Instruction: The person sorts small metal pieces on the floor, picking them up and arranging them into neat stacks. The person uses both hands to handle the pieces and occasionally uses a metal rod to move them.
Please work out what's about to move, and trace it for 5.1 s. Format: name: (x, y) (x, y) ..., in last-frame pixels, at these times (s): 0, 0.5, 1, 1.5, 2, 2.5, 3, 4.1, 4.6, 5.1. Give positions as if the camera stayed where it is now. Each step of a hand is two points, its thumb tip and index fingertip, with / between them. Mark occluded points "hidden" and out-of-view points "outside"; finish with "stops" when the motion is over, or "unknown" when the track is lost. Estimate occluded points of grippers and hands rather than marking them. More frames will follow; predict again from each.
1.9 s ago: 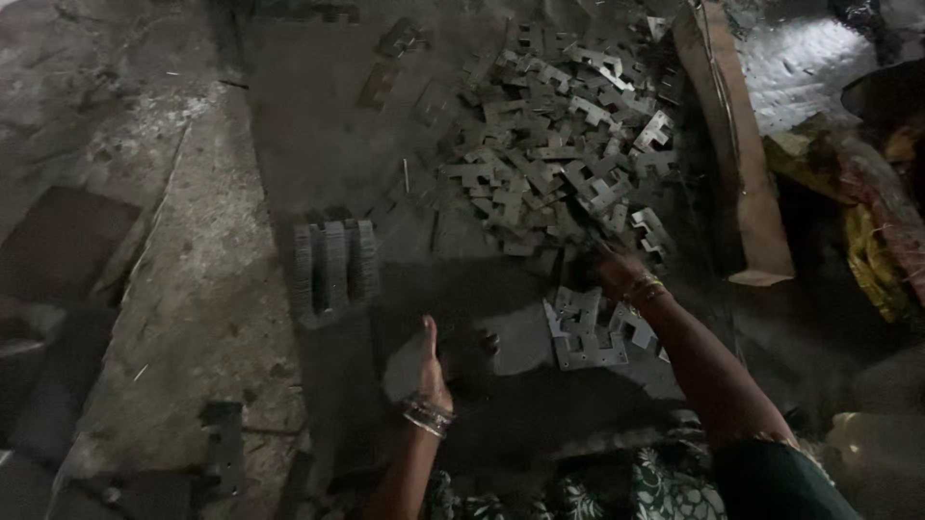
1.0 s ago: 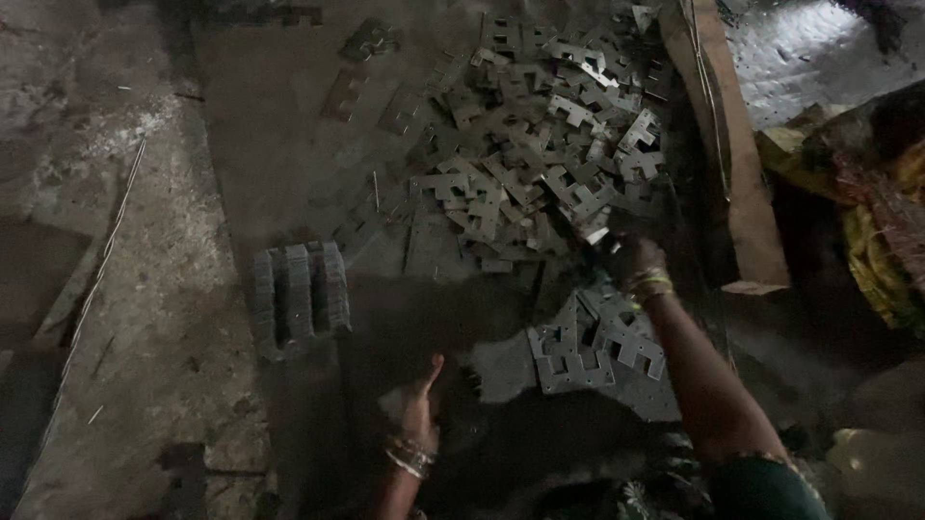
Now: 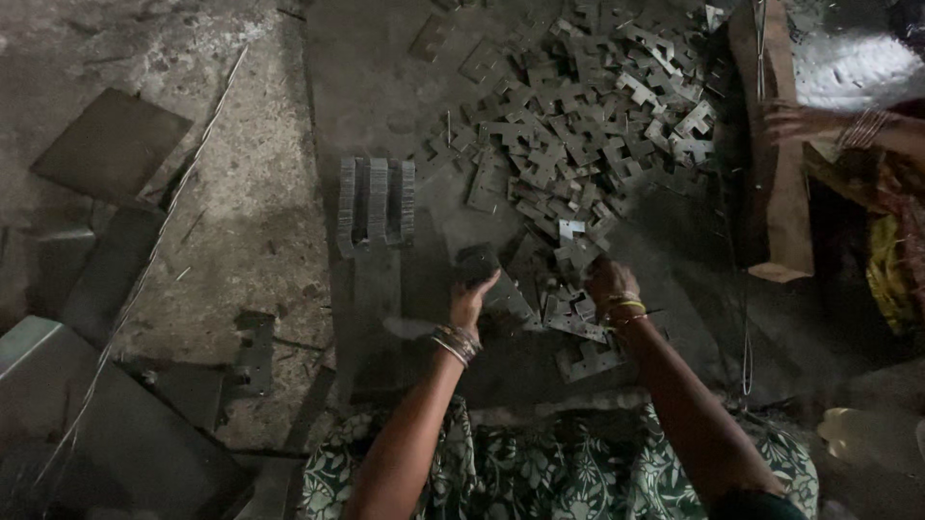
left hand: (491, 265)/(488, 253) (469, 261)/(474, 260) (492, 264)/(488, 249) (479, 264)/(491, 262) (463, 263)/(489, 268) (474, 260)/(494, 268) (482, 264)/(498, 254) (487, 269)/(497, 257) (496, 274)/(498, 270) (487, 265)/(495, 259)
right hand: (578, 270)/(590, 265) (578, 263)/(588, 256) (580, 279)/(556, 272) (602, 291)/(603, 268) (624, 297)/(622, 300) (618, 303)/(601, 270) (593, 287)/(586, 276) (572, 247)/(583, 241) (561, 248)/(580, 247) (575, 249)/(591, 237)

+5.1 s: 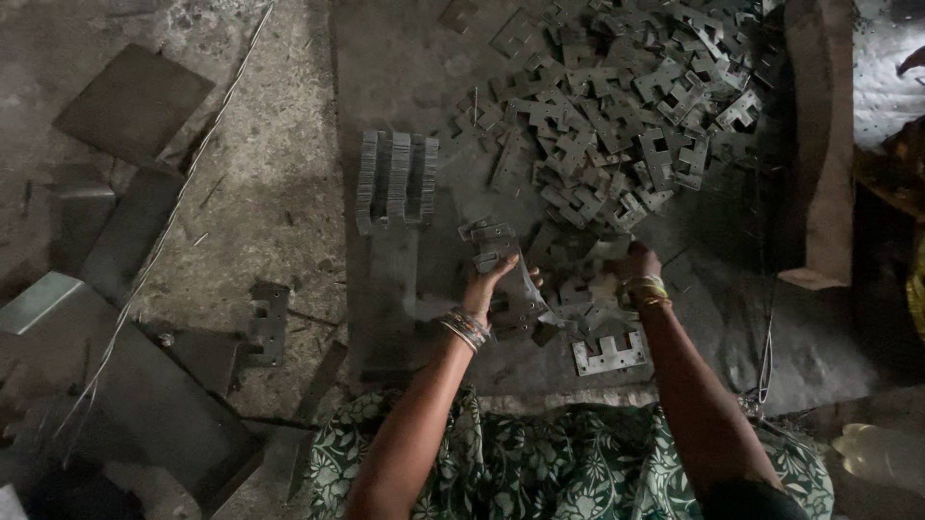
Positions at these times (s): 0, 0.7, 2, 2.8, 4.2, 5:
bunch of dark E-shaped metal plates: (502, 264) (494, 266) (493, 265) (484, 256) (387, 239) (369, 241)
left hand: (507, 258)/(515, 251) (494, 251)/(511, 245) (492, 254)/(511, 247) (485, 249)/(481, 226) (377, 254)/(326, 193) (497, 296)/(508, 271)
right hand: (598, 247)/(616, 235) (560, 259)/(555, 250) (567, 308)/(557, 273) (565, 242)/(559, 227) (365, 245)/(412, 185) (624, 341)/(630, 316)

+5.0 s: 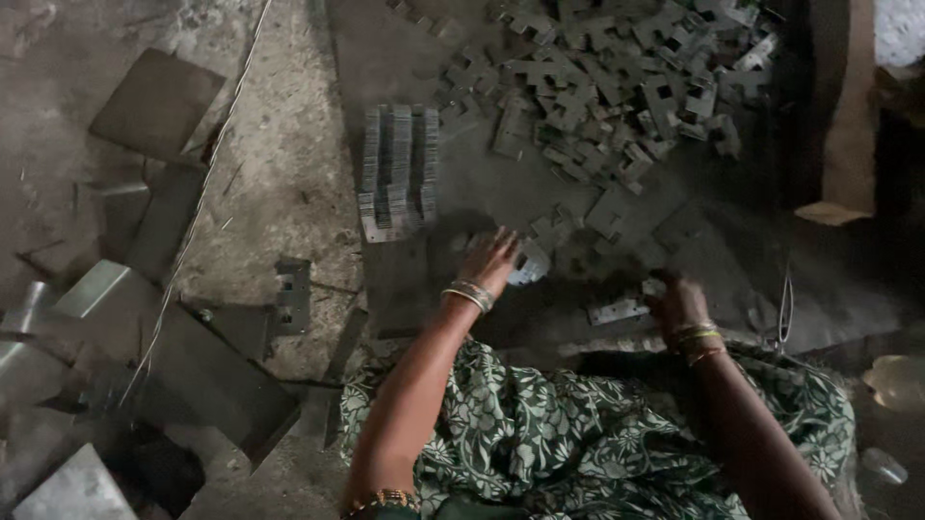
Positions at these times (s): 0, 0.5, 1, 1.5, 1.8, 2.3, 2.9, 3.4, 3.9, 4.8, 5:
bunch of shiny E-shaped metal plates: hidden hidden hidden (482, 254) (471, 246) (427, 217) (419, 210) (486, 222) (477, 247) (506, 250) (503, 249)
single E-shaped metal plate: (620, 308) (605, 304) (600, 298) hidden hidden hidden hidden hidden hidden hidden hidden
left hand: (514, 258)/(523, 233) (491, 266)/(498, 260) (489, 266)/(437, 228) (506, 228)/(493, 210) (476, 220)/(486, 218) (448, 220)/(434, 223) (443, 213)/(417, 213) (492, 192)/(477, 182) (497, 222)/(487, 225) (504, 219)/(510, 222) (507, 223)/(511, 229)
right hand: (644, 293)/(649, 268) (618, 308)/(601, 292) (596, 307)/(584, 275) (571, 288)/(559, 245) (527, 260)/(539, 227) (492, 209)/(500, 184) (356, 192)/(344, 184) (638, 219)/(649, 218) (552, 251)/(557, 225) (552, 237)/(572, 223) (540, 240)/(570, 224)

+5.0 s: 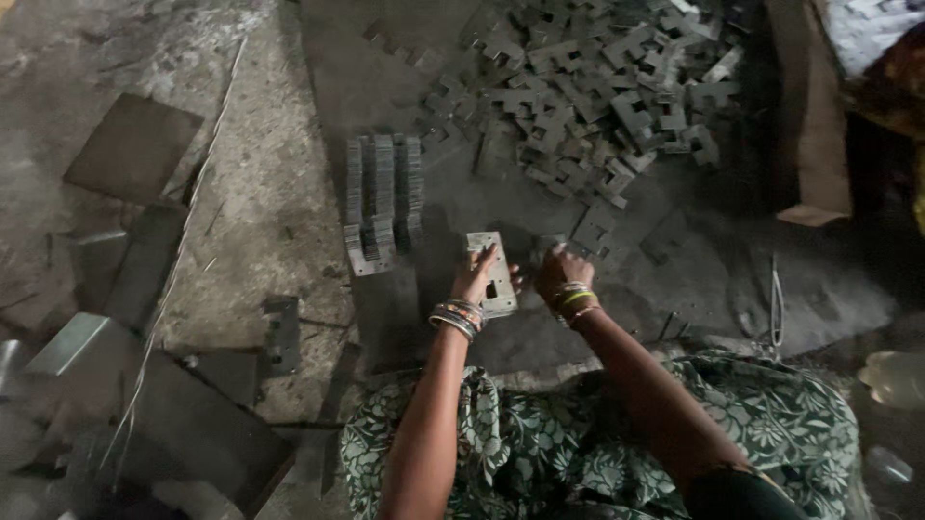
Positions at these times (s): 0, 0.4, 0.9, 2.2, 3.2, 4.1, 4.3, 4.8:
bunch of shiny E-shaped metal plates: (491, 273) (488, 275) (510, 280) (485, 273) (494, 270) (484, 271) stops
thin metal rod tongs: (776, 300) (776, 300) (776, 300) (498, 163) (417, 54) (659, 233) (616, 161) (663, 255)
left hand: (494, 247)/(499, 252) (501, 249)/(502, 252) (492, 242)/(502, 241) (499, 252)/(495, 250) (505, 249)/(493, 240) (500, 247)/(496, 249) (496, 241)/(481, 240) (497, 245)/(490, 247)
right hand: (528, 261)/(556, 244) (538, 251)/(571, 233) (545, 245)/(531, 206) (516, 186)/(515, 164) (424, 93)/(420, 68) (692, 245)/(697, 232) (619, 186)/(619, 168) (691, 315)/(694, 291)

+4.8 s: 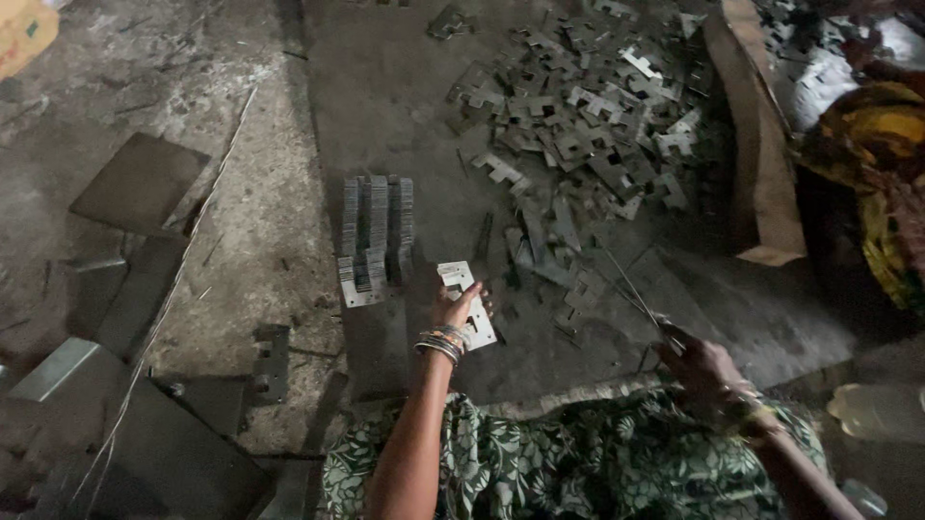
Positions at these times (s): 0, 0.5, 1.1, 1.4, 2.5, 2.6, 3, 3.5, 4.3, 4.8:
thin metal rod tongs: (634, 292) (636, 191) (635, 270) (710, 225) (718, 267) (701, 292) (659, 251) (637, 256) (736, 251) (734, 308)
right hand: (665, 350)/(667, 327) (627, 227)/(633, 228) (647, 339)/(650, 313) (704, 288)/(707, 273) (706, 316)/(711, 303) (698, 344)/(694, 336) (673, 312)/(676, 285) (664, 320)/(664, 295) (745, 318)/(760, 287) (591, 364)/(565, 350)

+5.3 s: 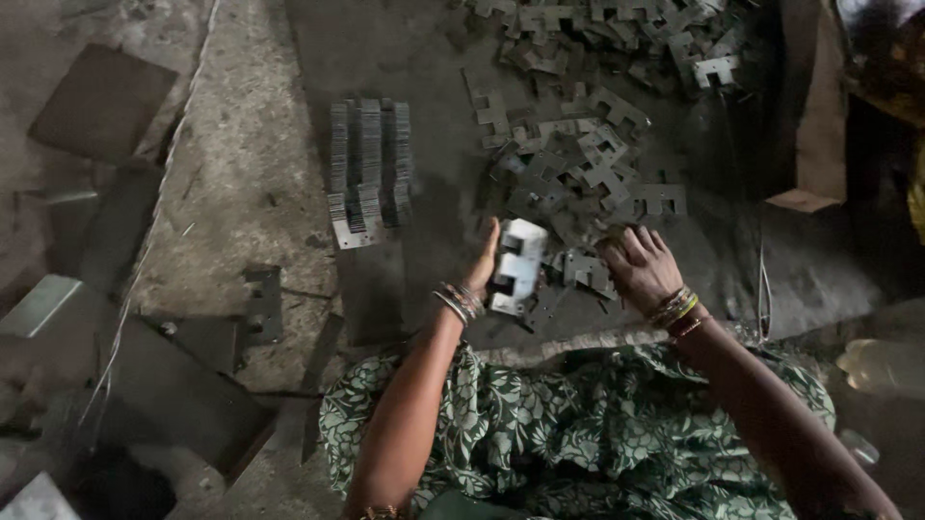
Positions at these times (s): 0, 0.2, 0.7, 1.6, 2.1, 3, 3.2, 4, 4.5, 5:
bunch of shiny E-shaped metal plates: (516, 267) (509, 268) (501, 262) (497, 254) (497, 253) (488, 250) (490, 254) (493, 259) (500, 241) (505, 243)
left hand: (480, 222)/(512, 220) (482, 214)/(531, 242) (484, 215)/(515, 238) (461, 220)/(481, 195) (467, 207)/(511, 224) (457, 203)/(491, 218) (459, 202)/(487, 213) (467, 203)/(501, 227) (470, 208)/(479, 207) (472, 216)/(476, 208)
right hand: (617, 273)/(601, 246) (601, 290)/(593, 253) (598, 286)/(596, 252) (577, 277)/(577, 266) (526, 325)/(524, 303) (553, 282)/(537, 274) (563, 245)/(561, 225) (568, 290)/(566, 264) (589, 234)/(586, 216) (600, 190)/(606, 185)

